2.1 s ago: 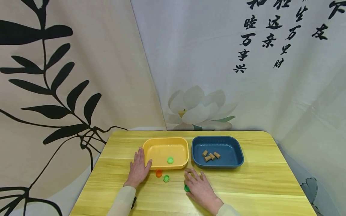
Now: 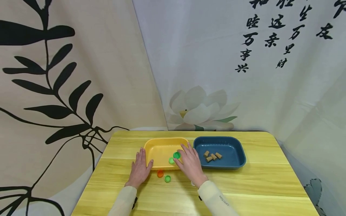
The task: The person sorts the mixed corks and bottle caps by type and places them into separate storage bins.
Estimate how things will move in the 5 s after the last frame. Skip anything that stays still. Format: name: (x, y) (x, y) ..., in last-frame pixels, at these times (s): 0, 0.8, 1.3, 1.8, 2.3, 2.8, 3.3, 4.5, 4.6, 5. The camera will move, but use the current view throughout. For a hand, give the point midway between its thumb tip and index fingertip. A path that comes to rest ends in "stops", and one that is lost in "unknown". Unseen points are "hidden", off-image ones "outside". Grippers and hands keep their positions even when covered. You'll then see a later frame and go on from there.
dark green bottle cap: (177, 155) (177, 157) (182, 160) stops
right hand: (172, 155) (172, 154) (180, 151) (183, 161) (186, 174) (186, 181) (188, 185) (192, 185) (192, 184) (189, 180)

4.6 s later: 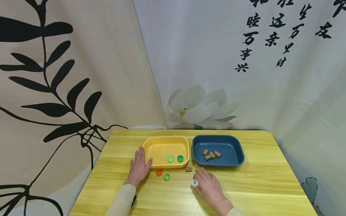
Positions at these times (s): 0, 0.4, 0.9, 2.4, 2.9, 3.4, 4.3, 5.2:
white bottle cap: (195, 183) (192, 178) (186, 168) (179, 151) (182, 151) stops
right hand: (191, 182) (187, 179) (182, 169) (175, 152) (180, 148) (185, 157) (183, 162) (184, 161)

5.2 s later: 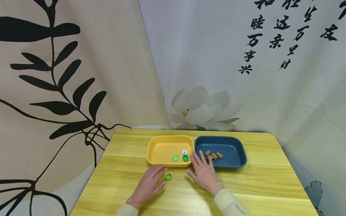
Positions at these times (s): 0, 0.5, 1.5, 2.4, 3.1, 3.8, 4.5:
light green bottle cap: (168, 177) (169, 179) (170, 183) (170, 184) (168, 170) (168, 154) (170, 150)
left hand: (163, 176) (170, 181) (168, 184) (168, 184) (166, 169) (167, 153) (168, 150)

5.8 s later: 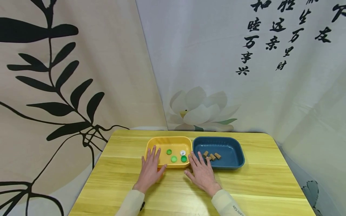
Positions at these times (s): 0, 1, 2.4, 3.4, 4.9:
orange bottle cap: (159, 173) (159, 173) (162, 177) (163, 182) (162, 155)
left hand: (160, 157) (154, 170) (162, 180) (162, 181) (160, 155)

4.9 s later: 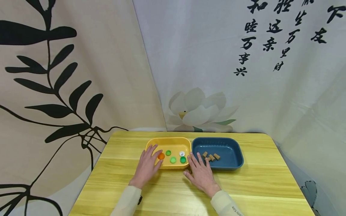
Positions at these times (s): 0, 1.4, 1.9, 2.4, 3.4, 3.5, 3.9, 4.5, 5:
brown cork: hidden hidden (187, 172) (187, 172) (184, 184) (184, 185) (184, 185) (193, 183) (203, 181)
left hand: (159, 156) (156, 154) (153, 160) (152, 165) (152, 168) (152, 167) (155, 167) (173, 163) (190, 165)
right hand: (183, 164) (183, 164) (183, 172) (181, 178) (179, 182) (179, 184) (181, 185) (189, 184) (199, 182)

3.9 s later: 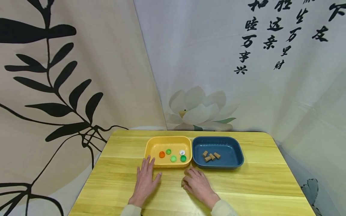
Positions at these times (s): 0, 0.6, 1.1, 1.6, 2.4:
brown cork: (184, 184) (193, 182) (203, 180) (216, 170) (225, 151)
left hand: (155, 165) (173, 161) (190, 164) (196, 167) unknown
right hand: (180, 184) (189, 183) (199, 181) (212, 170) (222, 151)

